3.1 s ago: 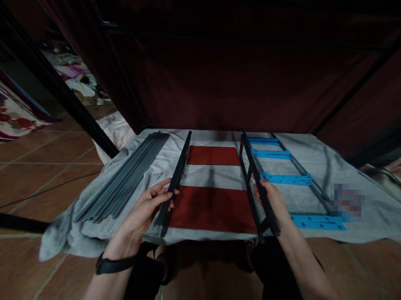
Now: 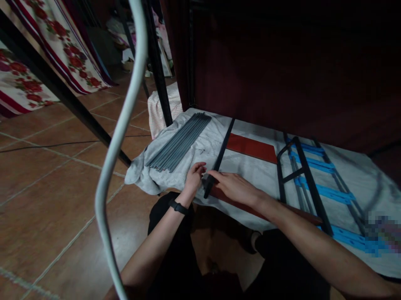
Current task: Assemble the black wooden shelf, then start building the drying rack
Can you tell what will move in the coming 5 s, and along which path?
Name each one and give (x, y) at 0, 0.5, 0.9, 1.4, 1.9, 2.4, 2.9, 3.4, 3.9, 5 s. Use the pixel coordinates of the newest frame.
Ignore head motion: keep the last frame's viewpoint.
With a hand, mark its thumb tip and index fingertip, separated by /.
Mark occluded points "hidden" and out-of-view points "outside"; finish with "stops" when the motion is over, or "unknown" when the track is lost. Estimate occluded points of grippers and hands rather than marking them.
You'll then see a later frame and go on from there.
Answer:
black metal side frame: (221, 154) (218, 157) stops
left hand: (204, 169)/(207, 165) (200, 195)/(207, 193) (201, 197)/(205, 197) (204, 196)/(205, 197) (203, 199)/(203, 198) (204, 198)/(205, 195) (202, 196)/(204, 197) (202, 196)/(205, 197) (203, 196)/(206, 194) (197, 167)/(201, 167)
right hand: (215, 186)/(206, 176) (219, 187)/(208, 180) (220, 189)/(207, 184) (222, 190)/(208, 184) (220, 190)/(207, 186) (219, 190)/(206, 186) (220, 190)/(206, 184) (220, 190)/(206, 183) (219, 190)/(206, 179) (220, 190)/(207, 179)

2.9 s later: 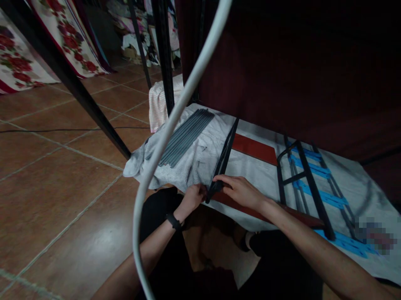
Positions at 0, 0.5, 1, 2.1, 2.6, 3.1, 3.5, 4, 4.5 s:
small silver screw: hidden hidden hidden (201, 160) (209, 181) (211, 181) (213, 181) (215, 181) (217, 182)
left hand: (204, 194)/(206, 195) (203, 194)/(207, 195) (205, 193)/(208, 192) (200, 164)/(203, 165) (207, 183)/(209, 184) (207, 181)/(214, 184) (212, 182)/(217, 186) (214, 180)/(219, 184) (216, 182)/(219, 184)
right hand: (225, 188)/(211, 182) (225, 189)/(211, 181) (224, 189)/(211, 177) (225, 189)/(213, 177) (226, 191)/(219, 173) (226, 189)/(221, 178) (222, 190)/(221, 187) stops

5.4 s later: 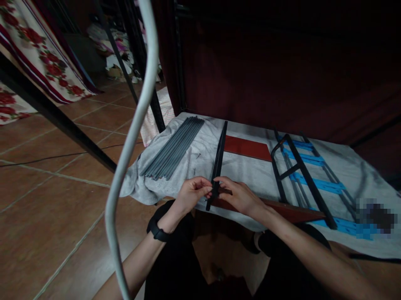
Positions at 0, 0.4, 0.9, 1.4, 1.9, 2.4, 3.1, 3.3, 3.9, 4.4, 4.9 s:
right hand: (218, 194)/(212, 182) (219, 195)/(212, 180) (219, 196)/(212, 181) (221, 195)/(214, 181) (220, 196)/(213, 182) (221, 194)/(213, 181) (223, 195)/(214, 179) (226, 196)/(220, 182) (228, 195)/(224, 194) stops

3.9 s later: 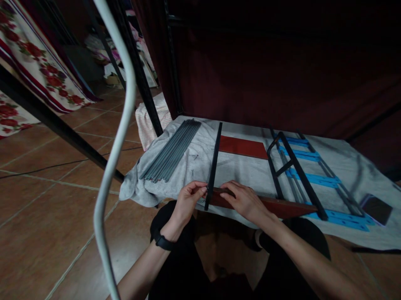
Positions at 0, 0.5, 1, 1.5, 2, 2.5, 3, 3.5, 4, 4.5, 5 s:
left hand: (209, 189)/(208, 187) (207, 187)/(207, 183) (208, 187)/(208, 188) (209, 187)/(207, 190) (209, 188)/(208, 190) (209, 189)/(207, 188) (209, 188)/(207, 189) (203, 201)/(202, 205) stops

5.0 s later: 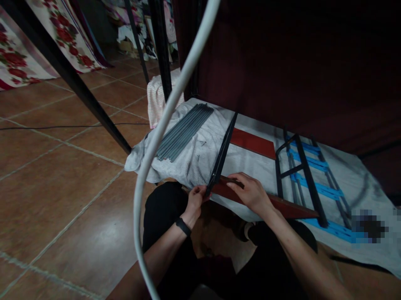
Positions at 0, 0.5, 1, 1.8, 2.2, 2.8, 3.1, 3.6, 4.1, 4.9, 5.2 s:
large red-brown wooden board: (261, 200) (262, 201) (261, 200) (261, 199) (261, 199) (261, 198) (261, 200) (260, 197) (260, 197) (253, 194) (249, 192)
small silver screw: hidden hidden hidden hidden hidden (199, 157) (198, 160) (303, 241) (352, 270) (333, 216) (332, 212)
left hand: (208, 186)/(205, 190) (206, 185)/(204, 189) (209, 187)/(205, 189) (207, 186)/(205, 189) (205, 188)/(203, 190) (201, 161)/(199, 160) (197, 157)/(197, 161) (290, 245)/(296, 249) (330, 236)/(332, 227) (315, 218)/(324, 205) (308, 213)/(317, 201)
right hand: (230, 184)/(226, 180) (230, 183)/(227, 181) (230, 183)/(226, 181) (230, 183)/(226, 182) (231, 184)/(226, 180) (264, 201)/(259, 191) (292, 220)/(287, 209) (320, 246)/(300, 229) (371, 272)/(350, 258) (345, 217)/(333, 211) (339, 215)/(330, 209)

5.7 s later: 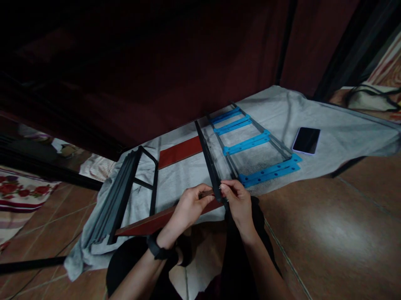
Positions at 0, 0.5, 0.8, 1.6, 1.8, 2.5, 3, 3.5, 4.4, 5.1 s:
right hand: (223, 186)/(222, 185) (221, 187)/(220, 187) (221, 188)/(220, 190) (219, 184)/(220, 195) (221, 185)/(218, 194) (220, 189)/(223, 199) (220, 188)/(219, 194) (225, 187)/(220, 190) (220, 190)/(217, 191) (219, 190)/(217, 191)

